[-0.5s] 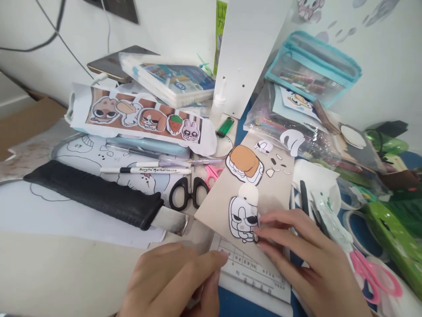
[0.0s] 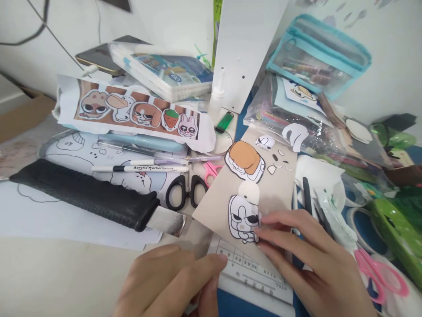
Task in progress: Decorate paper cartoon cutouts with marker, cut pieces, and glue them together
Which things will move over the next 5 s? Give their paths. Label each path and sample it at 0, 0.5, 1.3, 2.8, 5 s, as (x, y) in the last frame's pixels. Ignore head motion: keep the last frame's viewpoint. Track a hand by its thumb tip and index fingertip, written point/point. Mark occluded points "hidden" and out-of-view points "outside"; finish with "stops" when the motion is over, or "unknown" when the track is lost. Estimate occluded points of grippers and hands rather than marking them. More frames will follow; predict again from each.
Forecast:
right hand: (266, 243)/(257, 239) (275, 246)/(267, 240) (294, 255)/(284, 249) (291, 250)/(277, 248) (289, 260)/(266, 248)

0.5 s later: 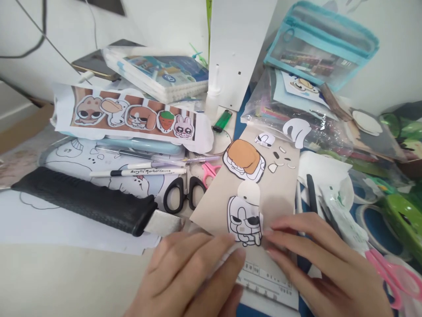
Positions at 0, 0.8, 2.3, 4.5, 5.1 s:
left hand: (225, 273)/(242, 260) (263, 287)/(259, 243) (263, 294)/(259, 252) (261, 282)/(258, 248) (277, 282)/(264, 245)
right hand: (277, 250)/(269, 243) (297, 258)/(287, 252) (295, 253)/(280, 251) (292, 264)/(268, 251) (283, 254)/(266, 251)

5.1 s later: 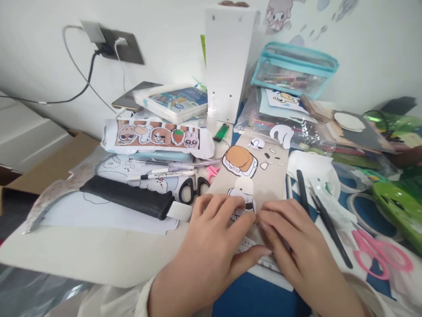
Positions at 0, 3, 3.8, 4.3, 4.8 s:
left hand: (264, 244)/(255, 222) (223, 230)/(210, 228) (214, 232)/(209, 241) (174, 241)/(176, 247) (172, 173)/(171, 173)
right hand: (270, 227)/(256, 224) outside unknown

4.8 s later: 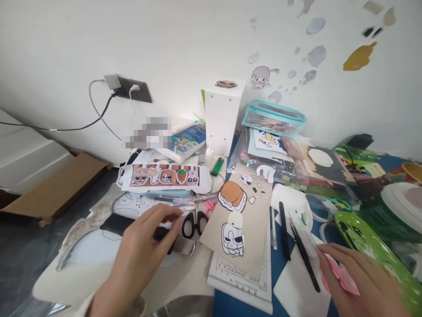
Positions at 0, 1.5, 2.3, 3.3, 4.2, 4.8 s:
orange paper hair cutout: (231, 194) (231, 189) (211, 164) (250, 210) (244, 208) (252, 216)
left hand: (184, 219)/(182, 217) (227, 188)/(222, 189) (204, 168)/(196, 172) (235, 193)/(236, 190) (237, 201)/(238, 193) (241, 217)/(246, 210)
right hand: (317, 253)/(312, 246) (283, 219)/(281, 219) (291, 219)/(291, 218) (261, 223)/(255, 218) (256, 228)/(250, 218) (265, 226)/(259, 220)

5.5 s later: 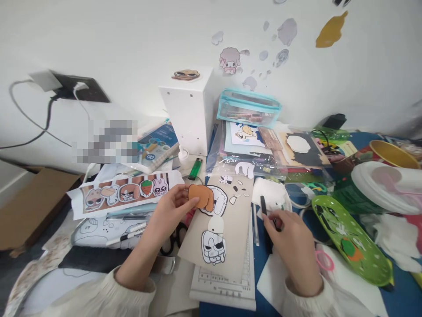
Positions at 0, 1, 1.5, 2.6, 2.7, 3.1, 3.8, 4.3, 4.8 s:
orange paper hair cutout: (201, 197) (209, 199) (211, 197) (212, 197) (212, 197) (212, 197) (212, 202) stops
white and green glue tube: (286, 225) (286, 225) (286, 225) (286, 225) (291, 225) (311, 215) (237, 271) (239, 288) (293, 218)
left hand: (203, 197)/(197, 191) (203, 197)/(202, 191) (204, 197)/(201, 191) (204, 197)/(200, 191) (203, 197)/(199, 191) (203, 196)/(199, 190) (220, 260)/(219, 271) (220, 260)/(223, 272) (195, 224)/(195, 204)
right hand: (267, 215)/(272, 222) (272, 217)/(279, 228) (273, 215)/(281, 226) (315, 227)/(318, 230) (301, 232)/(310, 236) (314, 225)/(314, 229) (268, 301)/(256, 284) outside (314, 242)/(301, 245)

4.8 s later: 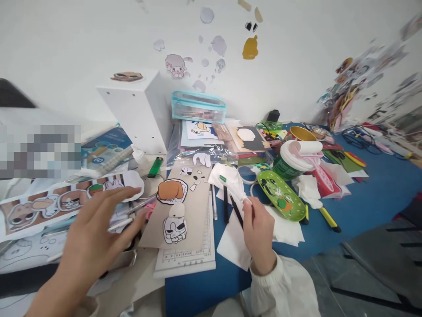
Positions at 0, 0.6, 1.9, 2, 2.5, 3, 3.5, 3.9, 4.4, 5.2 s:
white and green glue tube: (236, 190) (235, 188) (229, 196) stops
paper strip printed with colored cartoon characters: (66, 203) (66, 203) (66, 203) (66, 203) (66, 203) (66, 203) (66, 203) (66, 203) (64, 208) (57, 185)
left hand: (144, 209)/(143, 192) (109, 201)/(112, 193) (95, 247)/(99, 246) (93, 247)/(96, 249) (118, 259)/(117, 262) (103, 266)/(110, 265) (67, 256)/(79, 252) (74, 253)/(85, 250) (72, 229)/(81, 213) (13, 190)/(26, 187)
right hand: (246, 202)/(241, 209) (246, 201)/(247, 198) (205, 218)/(214, 216) (205, 217)/(214, 215) (148, 251)/(147, 247) (133, 248)/(136, 247) (139, 251)/(144, 241) (136, 250)/(139, 250) (139, 254)/(138, 246) (167, 251)/(166, 240)

